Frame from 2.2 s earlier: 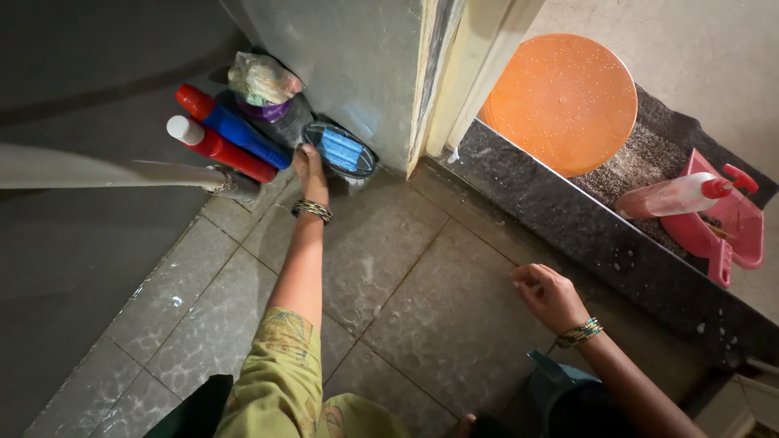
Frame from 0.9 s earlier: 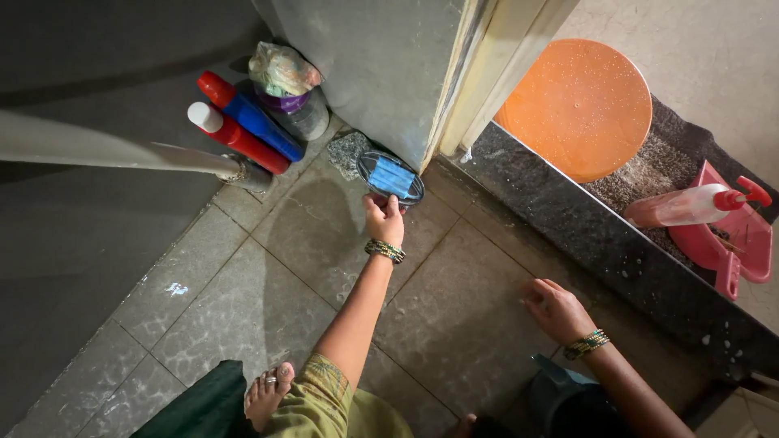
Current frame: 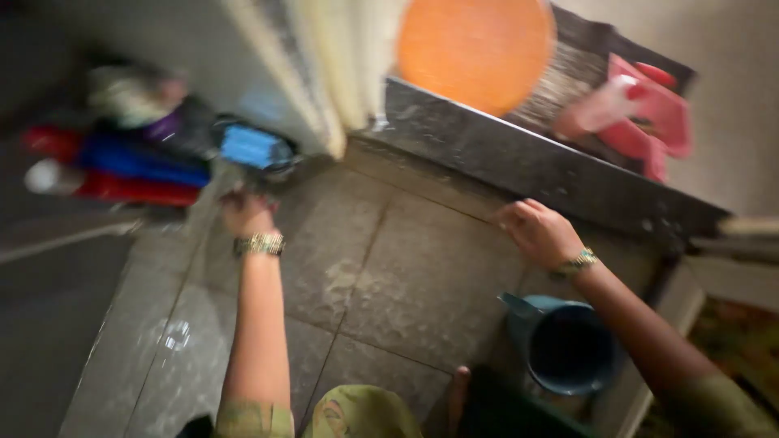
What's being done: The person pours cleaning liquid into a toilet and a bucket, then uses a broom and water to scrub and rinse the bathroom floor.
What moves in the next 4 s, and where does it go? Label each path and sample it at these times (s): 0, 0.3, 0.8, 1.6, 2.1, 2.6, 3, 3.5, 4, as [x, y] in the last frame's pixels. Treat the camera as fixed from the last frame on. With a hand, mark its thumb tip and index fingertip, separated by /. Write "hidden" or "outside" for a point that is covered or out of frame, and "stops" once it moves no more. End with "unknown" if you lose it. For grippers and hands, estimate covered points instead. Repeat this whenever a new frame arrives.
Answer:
clear bottle with red pump: [602, 107] [602, 107] [601, 109] [343, 286] [89, 273] [96, 259] stops
orange plastic stool: [476, 46] [476, 46] [476, 46] [476, 46] [476, 46] [476, 46] [476, 46] [482, 28] [524, 88]
left hand: [249, 179]/[257, 187] [360, 207]/[355, 198] [414, 247]/[413, 230] [375, 284]/[319, 255] [113, 266]/[63, 290] [153, 253]/[111, 283] [438, 212]/[438, 205] [476, 203]/[461, 143] [395, 301]/[389, 236]
right hand: [508, 227]/[505, 219] [589, 170]/[592, 166] [649, 89]/[652, 83] [337, 305]/[332, 292] [375, 268]/[360, 243] [457, 227]/[451, 215] [539, 117]/[547, 118] [517, 45]/[522, 46] [560, 160]/[574, 103]

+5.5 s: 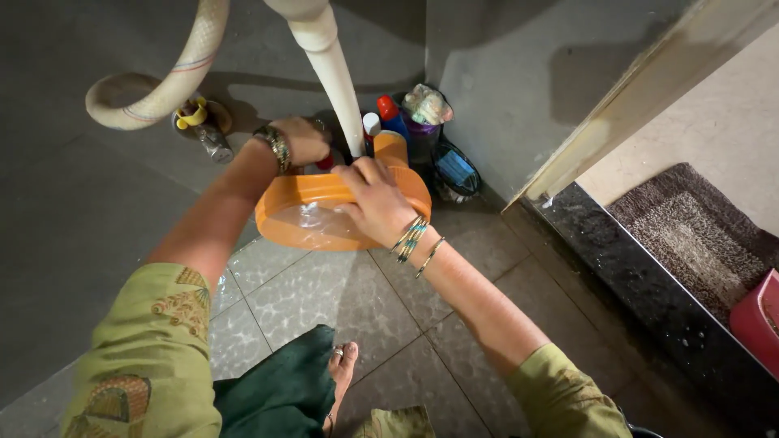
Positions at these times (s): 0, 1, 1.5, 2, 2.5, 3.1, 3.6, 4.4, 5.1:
orange plastic stool: [341, 209] [349, 193] [339, 197] stops
blue plastic mug: outside outside outside outside outside [602, 376] [552, 371] [628, 351] [575, 361]
left hand: [321, 158]/[320, 151] [367, 168]/[350, 148] [487, 297]/[483, 279] [476, 283]/[515, 276] [637, 436]/[613, 427] [566, 339]/[545, 347] [520, 320]/[511, 334] [608, 344]/[581, 341] [539, 320]/[534, 329]
right hand: [340, 208]/[336, 171] [580, 208]/[580, 202] outside outside/[778, 368] outside [638, 414]/[655, 407] outside [613, 351]/[596, 342] [719, 419]/[741, 414]

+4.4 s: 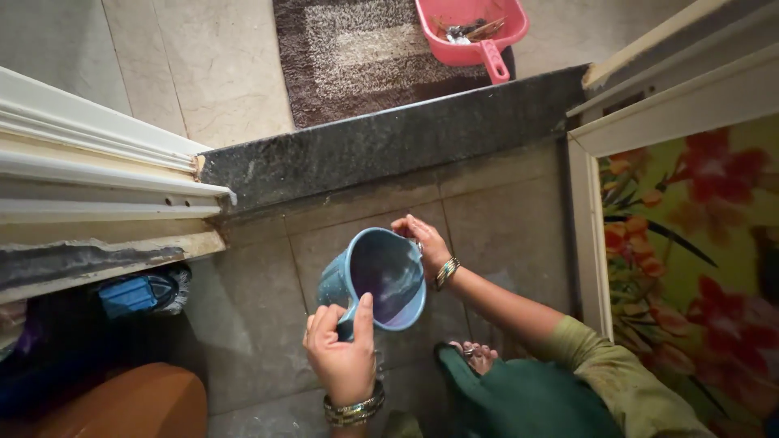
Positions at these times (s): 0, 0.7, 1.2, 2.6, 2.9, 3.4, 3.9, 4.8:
blue plastic mug: [380, 280] [390, 290] [359, 298] [297, 343] [297, 345] [290, 349] [296, 346] [298, 337]
left hand: [365, 298]/[349, 329] [338, 305]/[342, 321] [315, 333]/[313, 338] [263, 402]/[271, 388] [264, 405]/[274, 388] [264, 412]/[274, 397] [267, 404]/[275, 388] [278, 398]/[278, 386]
right hand: [409, 218]/[396, 227] [496, 158]/[499, 137] [388, 138]/[406, 97] [253, 231]/[201, 156] [243, 234]/[204, 188] [272, 248]/[227, 217] [217, 216]/[178, 154] [249, 244]/[217, 211]

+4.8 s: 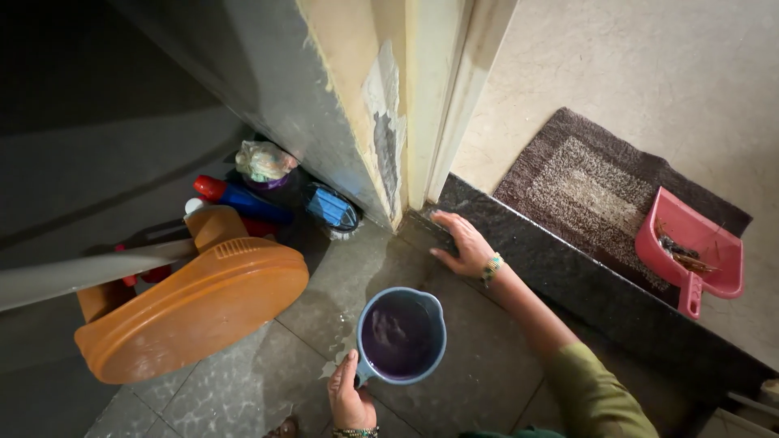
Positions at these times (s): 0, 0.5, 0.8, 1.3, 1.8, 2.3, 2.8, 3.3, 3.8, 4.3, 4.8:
blue plastic mug: [402, 335] [413, 317] [401, 313] [400, 326] [404, 332] [429, 338] [431, 373] [379, 395] [371, 397] [341, 380] [359, 417]
straw stick broom: hidden hidden hidden hidden hidden hidden outside outside outside [353, 437] outside
left hand: [351, 358]/[357, 351] [375, 328]/[377, 353] [355, 333]/[364, 331] [346, 345]/[355, 343] [344, 342]/[354, 346] [379, 333]/[388, 336] [403, 376]/[381, 390] [330, 401]/[328, 416] [323, 384]/[327, 401] [303, 366]/[285, 386] [351, 405]/[331, 400]
right hand: [436, 250]/[440, 214] [425, 271]/[415, 261] [439, 257]/[426, 235] [500, 281]/[546, 262] [456, 216]/[481, 187] [664, 345]/[721, 381] [455, 325]/[437, 321] outside outside outside outside

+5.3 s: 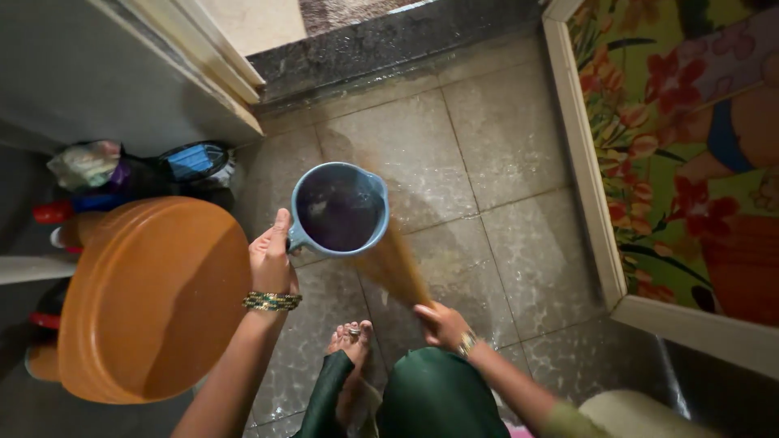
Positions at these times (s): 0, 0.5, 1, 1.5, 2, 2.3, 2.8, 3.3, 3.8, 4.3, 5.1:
blue plastic mug: [340, 209] [338, 243] [346, 238] [362, 240] [503, 244] [575, 326] outside outside [564, 296] [582, 287] [512, 230]
straw stick broom: [399, 270] [498, 233] [504, 237] [487, 266] [540, 344] [549, 381] [542, 371] stops
pink scrub brush: hidden outside outside outside outside outside outside outside [596, 412] [566, 315] [538, 256]
left hand: [280, 214]/[295, 227] [275, 246]/[290, 264] [287, 240]/[297, 256] [306, 230]/[313, 247] [480, 231]/[455, 238] [576, 311]/[547, 297] outside/[622, 430] outside/[668, 437] [553, 276]/[514, 269] [597, 278]/[561, 263] [549, 245]/[523, 225]
right hand: [427, 327]/[416, 308] [470, 264]/[472, 254] [478, 251]/[484, 244] [467, 318]/[469, 304] [482, 404]/[485, 396] [504, 418]/[506, 403] outside outside/[617, 431] [569, 394]/[598, 397] [536, 320]/[539, 272] [527, 272]/[534, 230]

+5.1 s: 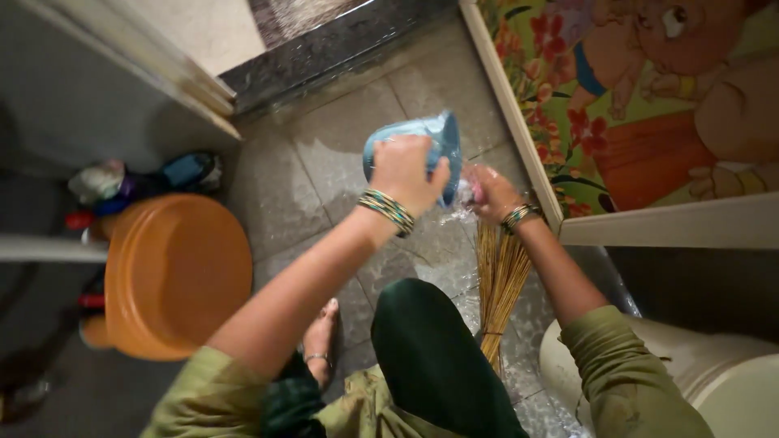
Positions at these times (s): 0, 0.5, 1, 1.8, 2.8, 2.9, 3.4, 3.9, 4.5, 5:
blue plastic mug: [420, 158] [284, 234] [234, 277] [229, 283] [226, 254] [236, 255] [289, 251] [351, 288] [299, 298] [333, 280]
straw stick broom: [499, 292] [499, 292] [499, 292] [499, 292] [499, 292] [499, 292] [499, 292] [499, 292] [517, 321] [526, 349]
pink scrub brush: [471, 191] [500, 207] [483, 224] [256, 171] [167, 164] stops
left hand: [446, 163]/[428, 154] [247, 248]/[246, 257] [224, 278]/[204, 284] [216, 313]/[202, 309] [232, 291]/[214, 282] [263, 281]/[244, 275] [297, 288]/[279, 290] [324, 295]/[301, 315] [286, 335]/[283, 340] [334, 313]/[336, 314]
right hand: [471, 209]/[472, 175] [485, 205]/[508, 173] [471, 224]/[479, 194] [265, 153]/[268, 153] [292, 192]/[286, 201] [314, 212]/[311, 220] [363, 203]/[368, 212] [483, 319]/[524, 303] [511, 365]/[525, 354] [534, 412]/[552, 402]

